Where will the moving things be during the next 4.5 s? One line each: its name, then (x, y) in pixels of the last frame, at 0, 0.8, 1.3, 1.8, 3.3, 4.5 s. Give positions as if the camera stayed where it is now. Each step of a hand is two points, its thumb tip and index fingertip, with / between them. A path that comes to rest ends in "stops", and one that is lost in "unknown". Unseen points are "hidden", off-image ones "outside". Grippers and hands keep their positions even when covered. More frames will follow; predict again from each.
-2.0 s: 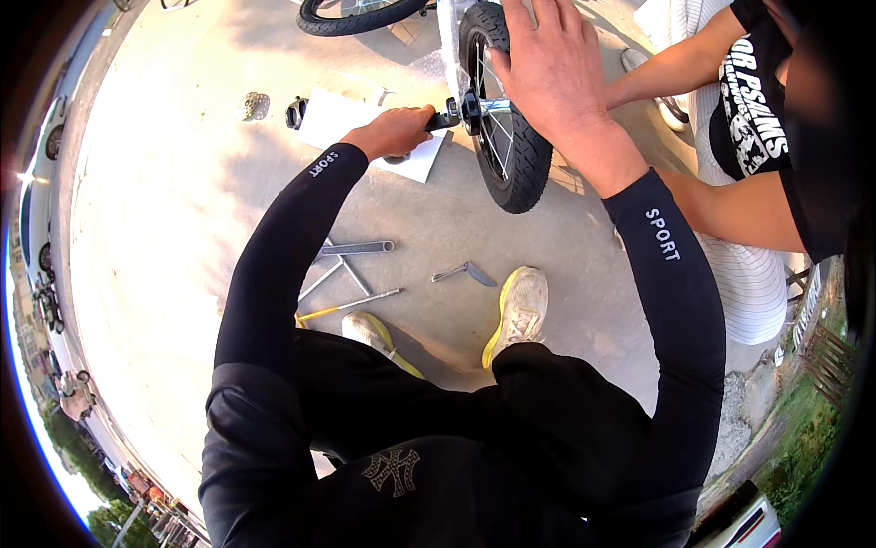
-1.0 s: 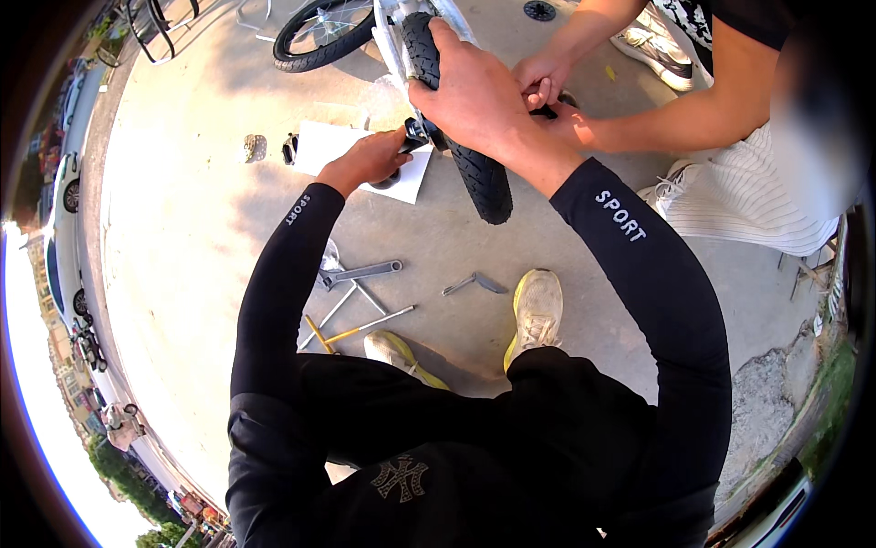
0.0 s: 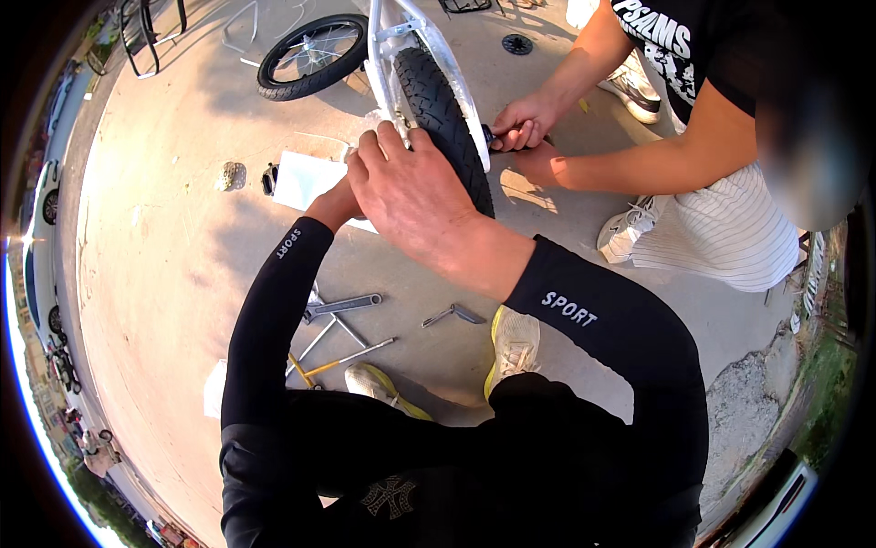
left hand: (399, 191)/(398, 169) (389, 194)/(389, 172) (387, 196)/(388, 173) (392, 195)/(393, 171) (396, 183)/(398, 168) (320, 268)/(311, 301)
right hand: (387, 175)/(382, 147) (369, 176)/(370, 160) (368, 165)/(372, 155) (372, 166)/(376, 154) (385, 166)/(389, 158) (431, 106)/(415, 76)

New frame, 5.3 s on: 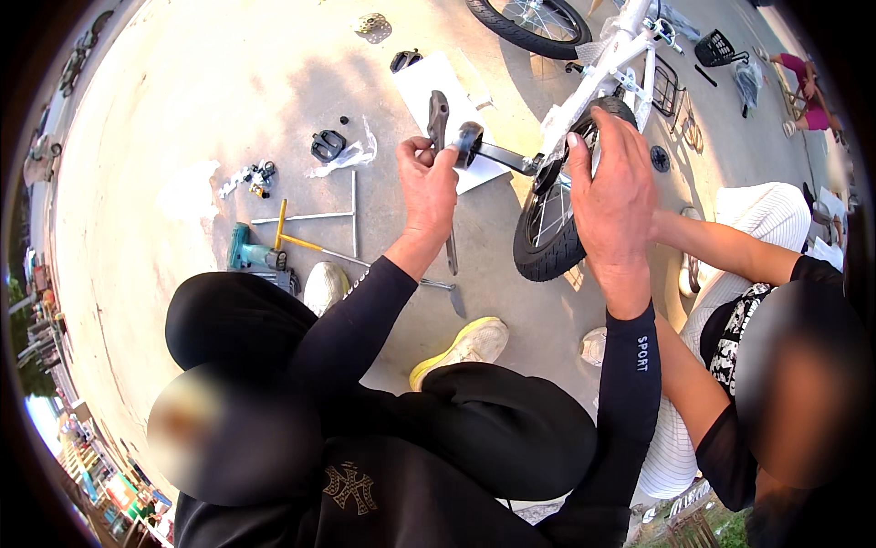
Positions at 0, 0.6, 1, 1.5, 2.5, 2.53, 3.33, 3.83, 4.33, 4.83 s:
adjustable wrench: (442, 167) (618, 154) (611, 195) (589, 195) (588, 173) (587, 174) (585, 200) (585, 221) (585, 240) (533, 231)
black training wheel with bracket: (486, 149) (490, 150) (499, 167) (509, 172) stops
left hand: (449, 147)/(429, 144) (490, 122)/(500, 129) (528, 168)/(534, 170) (539, 174)/(542, 170) (542, 173)/(544, 168) (542, 174)/(544, 169) (540, 175)/(543, 170) (538, 171)/(542, 168) (525, 165)/(545, 169) (520, 160)/(545, 171)
right hand: (575, 138)/(594, 116) (614, 129)/(610, 111) (586, 140)/(587, 160) (558, 174)/(578, 198) (555, 162)/(570, 174) (555, 162)/(571, 175) (550, 175)/(586, 191) (555, 184)/(569, 207) (551, 188)/(561, 224) (531, 192)/(535, 209)

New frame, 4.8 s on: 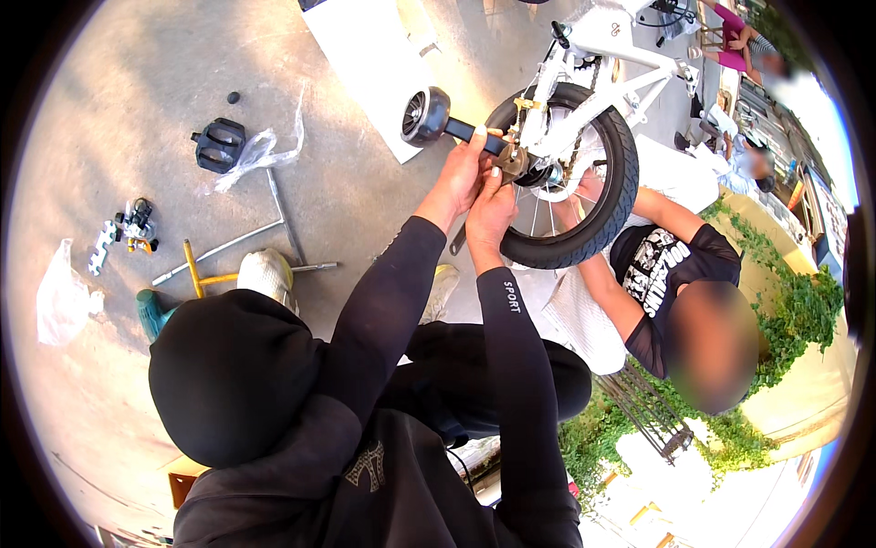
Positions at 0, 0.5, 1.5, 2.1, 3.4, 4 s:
adjustable wrench: (489, 196) (556, 197) (522, 233) (518, 223) (492, 196) (554, 180)
left hand: (479, 127)/(500, 135) (487, 131)/(502, 137) (497, 140)/(513, 143) (482, 130)/(499, 132) (486, 135)/(503, 139) (487, 134)/(502, 139)
right hand: (495, 168)/(491, 174) (547, 181)/(557, 200) (517, 194)/(520, 214) (517, 201)/(517, 200) (490, 178)/(489, 187) (539, 171)/(554, 193)

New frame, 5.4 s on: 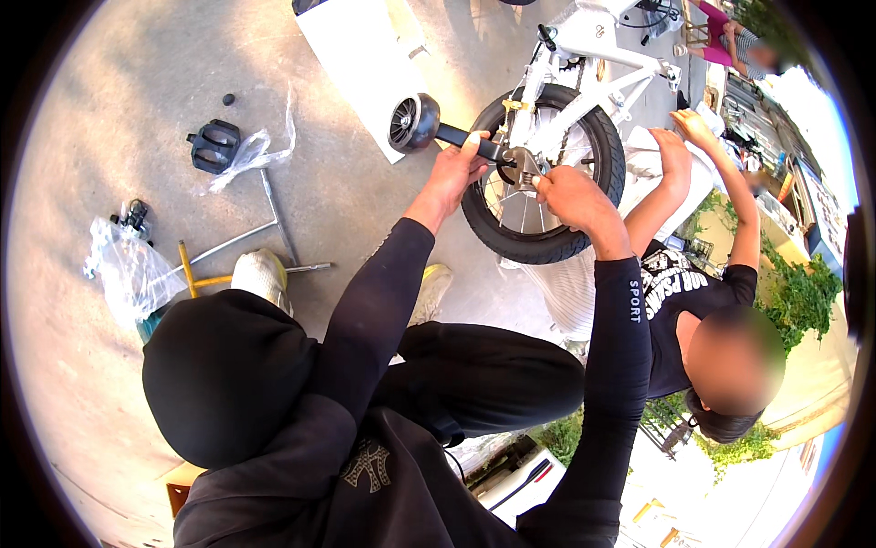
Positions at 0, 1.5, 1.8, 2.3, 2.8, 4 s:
adjustable wrench: (549, 188) (493, 223) (554, 188) (574, 161) (548, 183) (547, 177)
right hand: (536, 177)/(548, 196) (489, 210)/(490, 223) (543, 179)/(551, 195) (539, 154)/(555, 170) (523, 166)/(538, 182) (546, 174)/(546, 186)

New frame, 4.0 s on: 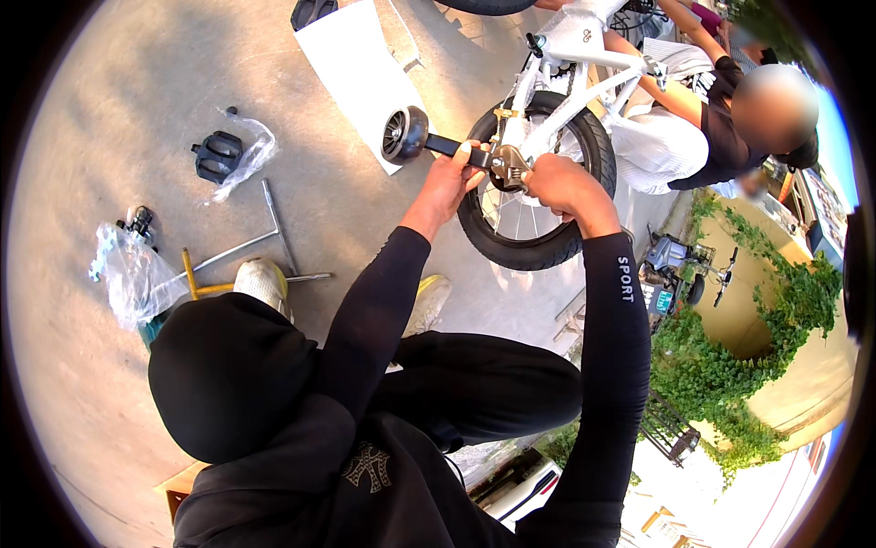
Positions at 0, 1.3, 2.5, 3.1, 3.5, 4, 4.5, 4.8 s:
adjustable wrench: (539, 184) (556, 163) (554, 160) (529, 198) (495, 213) (471, 204) (524, 237) (540, 228)
right hand: (538, 180)/(539, 193) (533, 163)/(551, 181) (527, 161)/(549, 177) (519, 189)/(533, 200) (487, 215)/(495, 221) (462, 204)/(464, 212) (519, 220)/(517, 233) (523, 206)/(528, 218)

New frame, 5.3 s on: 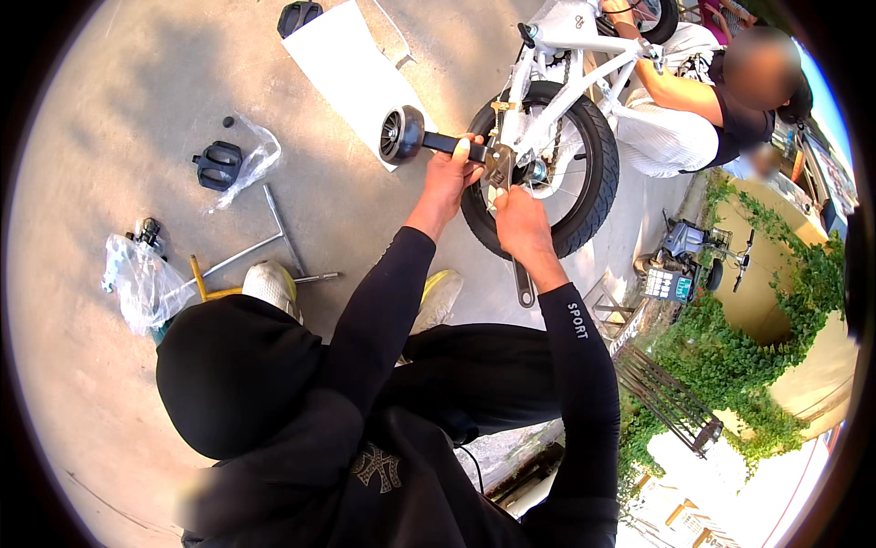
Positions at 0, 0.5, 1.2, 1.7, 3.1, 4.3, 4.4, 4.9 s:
adjustable wrench: (511, 219) (481, 210) (503, 235) (525, 223) (515, 242) (523, 215) (525, 217) (529, 222)
right hand: (501, 193)/(506, 202) (477, 197)/(483, 208) (500, 212)/(500, 226) (509, 191)/(510, 213) (507, 217)/(512, 233) (511, 192)/(515, 207) (509, 187)/(511, 198) (504, 174)/(511, 191)

